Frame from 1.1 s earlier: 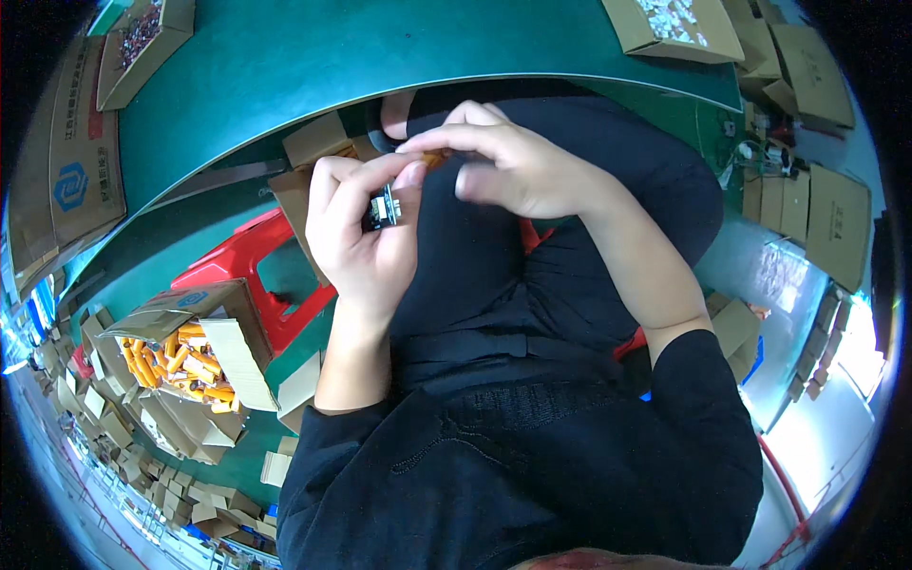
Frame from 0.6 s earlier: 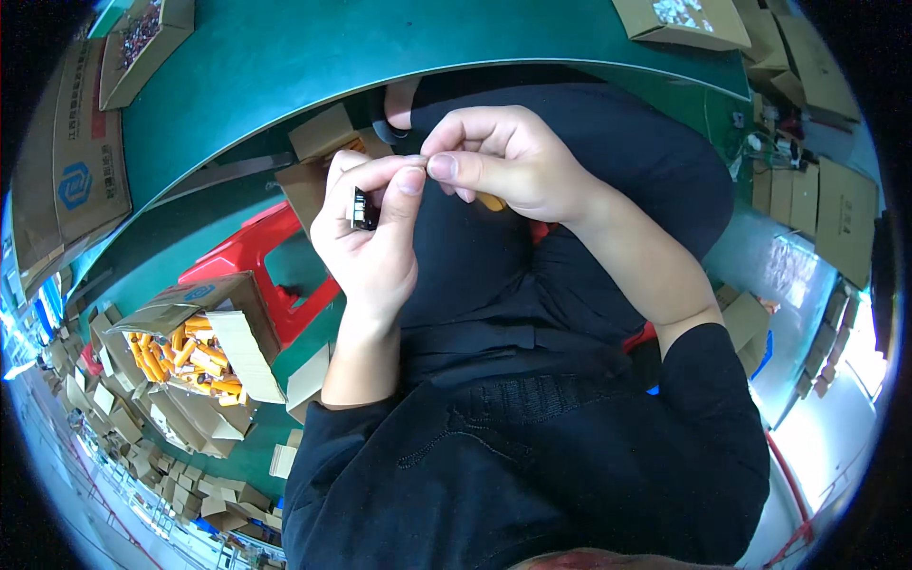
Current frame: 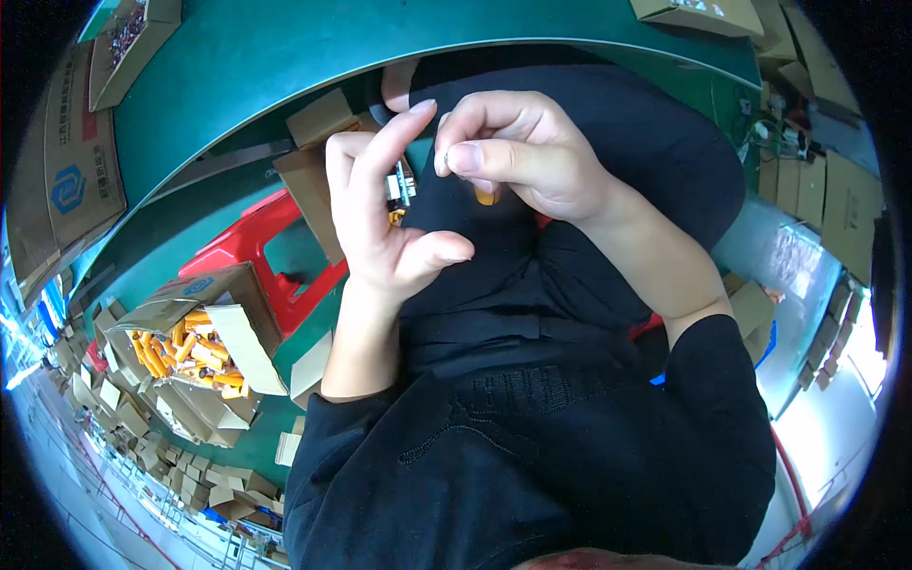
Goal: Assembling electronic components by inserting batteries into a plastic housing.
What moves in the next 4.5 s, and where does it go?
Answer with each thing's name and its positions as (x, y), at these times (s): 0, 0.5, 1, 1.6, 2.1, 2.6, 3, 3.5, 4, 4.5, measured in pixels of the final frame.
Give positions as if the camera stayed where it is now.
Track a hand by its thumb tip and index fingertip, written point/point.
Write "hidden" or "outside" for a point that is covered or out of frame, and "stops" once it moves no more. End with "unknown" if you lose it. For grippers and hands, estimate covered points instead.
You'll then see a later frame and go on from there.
black housing with circuit board: (400, 185) (422, 205) (429, 200) (436, 194) (431, 192) (389, 204) (374, 186) (393, 190) (286, 188) (279, 284)
orange battery with wire connector: (487, 192) (498, 204) hidden hidden (505, 205) (488, 195) (475, 188) (495, 169) (494, 190) hidden
left hand: (482, 264)/(421, 108) (466, 267)/(439, 116) unknown
right hand: (455, 156)/(438, 162) (451, 175)/(447, 185) (455, 181)/(450, 199) (461, 172)/(450, 190) (460, 166)/(439, 183) (438, 216)/(413, 209) (430, 210)/(423, 206) (436, 203)/(435, 215) (437, 186)/(434, 207) (402, 193)/(390, 167)

